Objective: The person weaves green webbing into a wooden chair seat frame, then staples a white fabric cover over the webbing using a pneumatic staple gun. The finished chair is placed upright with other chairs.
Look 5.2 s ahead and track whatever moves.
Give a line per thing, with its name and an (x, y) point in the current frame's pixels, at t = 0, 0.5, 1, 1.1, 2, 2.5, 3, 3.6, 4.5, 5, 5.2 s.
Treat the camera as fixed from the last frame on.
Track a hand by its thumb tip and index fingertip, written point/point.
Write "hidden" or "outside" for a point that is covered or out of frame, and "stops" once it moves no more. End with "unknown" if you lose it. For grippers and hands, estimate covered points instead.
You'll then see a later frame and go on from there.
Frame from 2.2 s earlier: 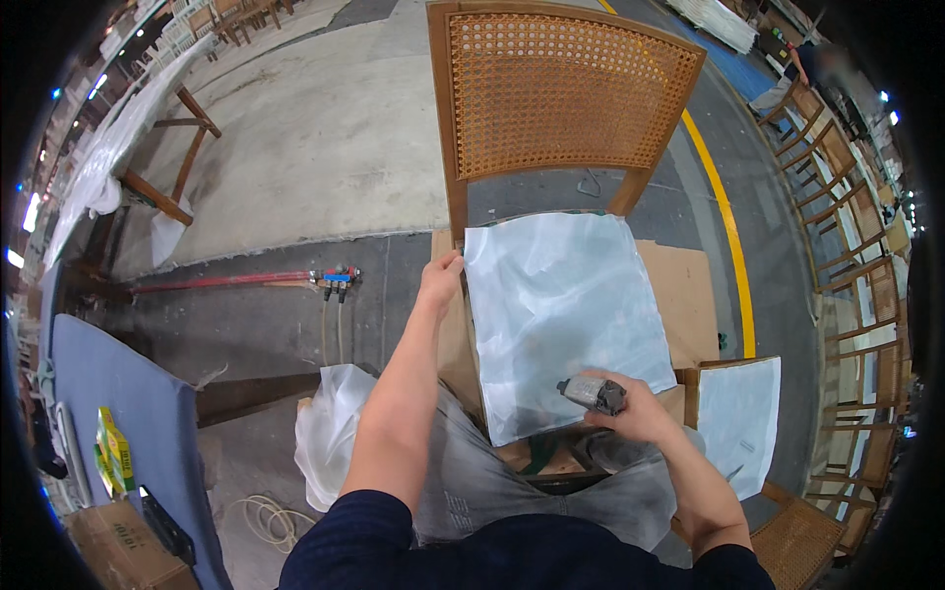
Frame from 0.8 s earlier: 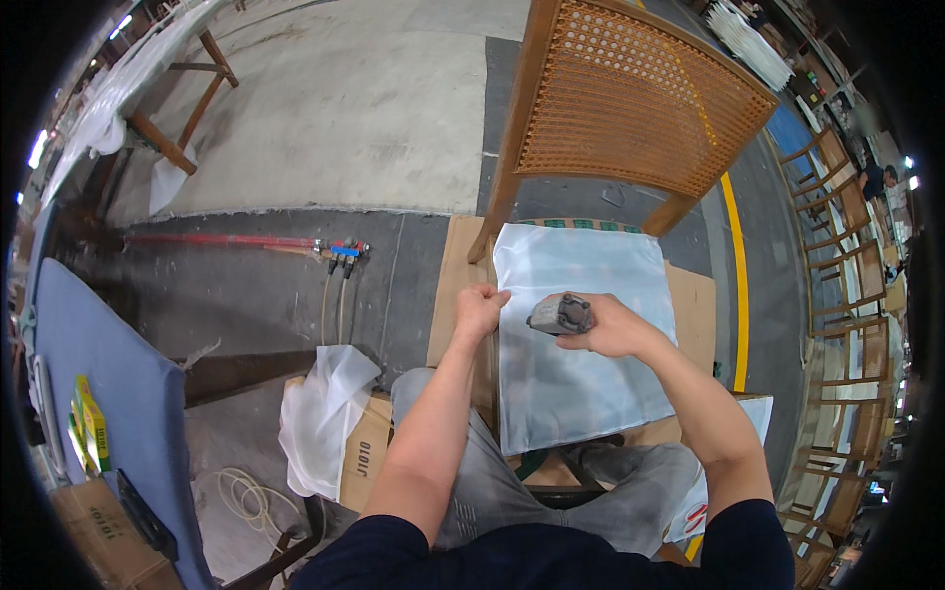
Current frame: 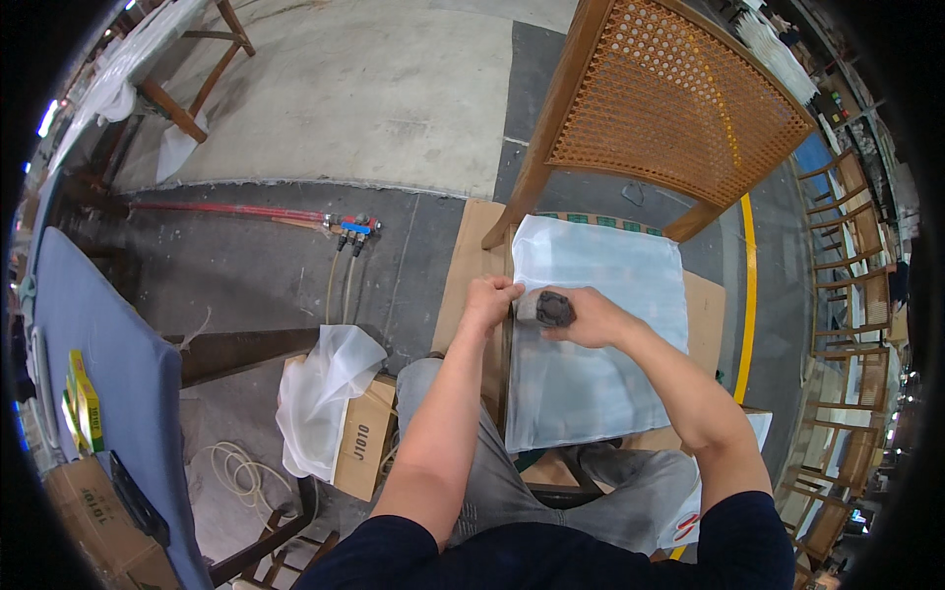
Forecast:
pneumatic staple gun: (548, 308) (547, 338) (603, 326) (605, 307) (559, 245) (550, 245) (619, 317) (610, 322) stops
left hand: (525, 286)/(517, 286) (526, 286)/(520, 291) (535, 235)/(521, 241) (528, 230)/(516, 236) (526, 223)/(524, 222) (526, 224)/(523, 222) (531, 231)/(530, 231) (530, 229)/(531, 231) (529, 238)/(519, 228) (519, 227)/(512, 230) (518, 229)/(512, 231)
right hand: (549, 338)/(535, 300) (547, 364)/(530, 328) (593, 358)/(585, 314) (596, 338)/(589, 298) (554, 276)/(564, 266) (541, 271)/(546, 251) (612, 302)/(608, 307) (545, 223)/(550, 204) (535, 233)/(536, 228) (529, 223)/(533, 222) (527, 223)/(533, 221)

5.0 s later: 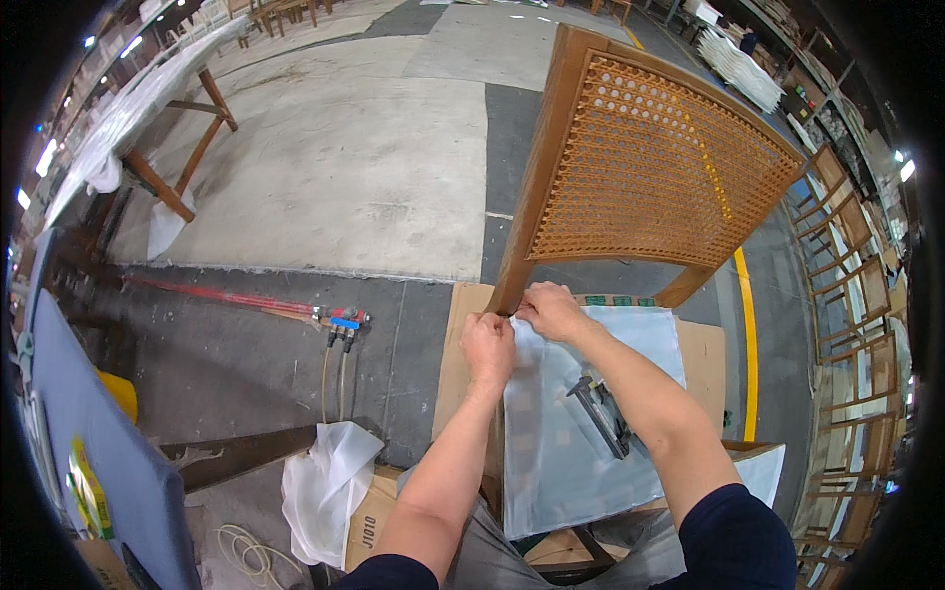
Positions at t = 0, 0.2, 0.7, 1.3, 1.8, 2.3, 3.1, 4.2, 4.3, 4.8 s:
wooden chair with cane back: (623, 254) (623, 254) (623, 254) (623, 254) (623, 254) (623, 254) (623, 254) (623, 254) (637, 278) (595, 255)
white fabric seat cover: (583, 416) (592, 419) (593, 419) (594, 420) (593, 419) (591, 419) (614, 430) (614, 430) (634, 423) (633, 391)
pneumatic staple gun: (604, 412) (604, 412) (616, 397) (560, 325) (537, 313) (526, 316) (746, 537) (715, 521) stops
left hand: (506, 319)/(500, 323) (506, 321)/(500, 324) (508, 316)/(489, 309) (506, 314)/(504, 304) (508, 316)/(498, 307) (500, 315)/(492, 307) (502, 325)/(480, 304) (790, 151)/(772, 111) (771, 107)/(736, 77) (678, 20)/(617, 36)
right hand: (516, 312)/(521, 310) (515, 313)/(521, 309) (624, 403)/(637, 392) (559, 350)/(566, 323) (547, 342)/(538, 304) (535, 342)/(531, 304) (762, 509)/(752, 511) (629, 479)/(596, 466) (640, 483)/(619, 470) (651, 462)/(641, 432)

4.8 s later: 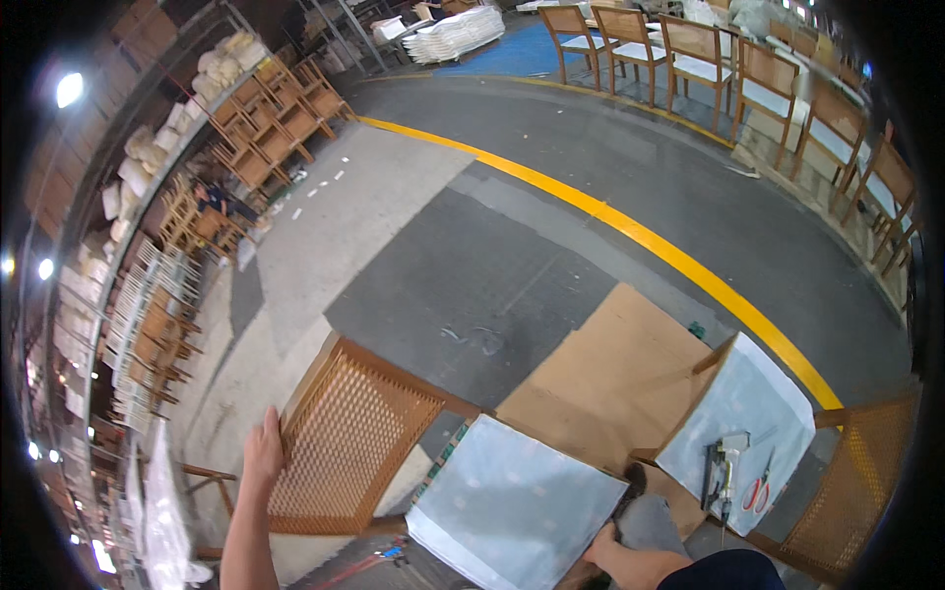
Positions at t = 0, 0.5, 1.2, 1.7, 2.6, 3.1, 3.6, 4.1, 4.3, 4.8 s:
wooden chair with cane back: (416, 472) (326, 369) (463, 163) (466, 89) (460, 59) (448, 59) (476, 53) (506, 53) (512, 51) (514, 36)
white fabric seat cover: (514, 504) (452, 370) (569, 158) (538, 76) (498, 44) (478, 49) (499, 46) (525, 47) (530, 44) (526, 33)
left hand: (269, 407)/(279, 437) (170, 443)/(196, 434) (316, 210)/(331, 210) (361, 132)/(371, 131) (406, 69)/(411, 75) (425, 51)/(428, 57) (448, 43)/(450, 51) (472, 44)/(476, 52) (477, 40)/(482, 48) (500, 29)/(506, 36)
right hand: (598, 504)/(570, 496) (554, 289)/(526, 309) (671, 111)/(656, 123) (598, 36)/(592, 46) (521, 14)/(517, 23) (496, 25)/(494, 33) (511, 27)/(514, 35) (525, 32)/(532, 38) (524, 33)/(530, 36) (519, 29)/(519, 35)

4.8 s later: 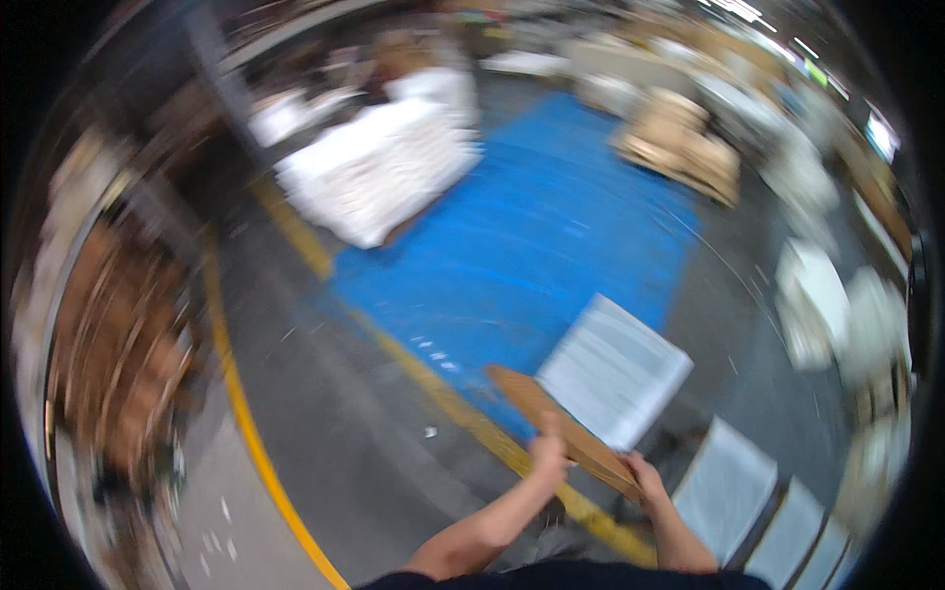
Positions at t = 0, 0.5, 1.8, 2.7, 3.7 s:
left hand: (538, 412)/(550, 425) (344, 573)/(348, 558) unknown
right hand: (614, 450)/(602, 456) (383, 495)/(396, 495) (214, 582)/(219, 580) (143, 570)/(144, 569) (129, 565)/(131, 565)

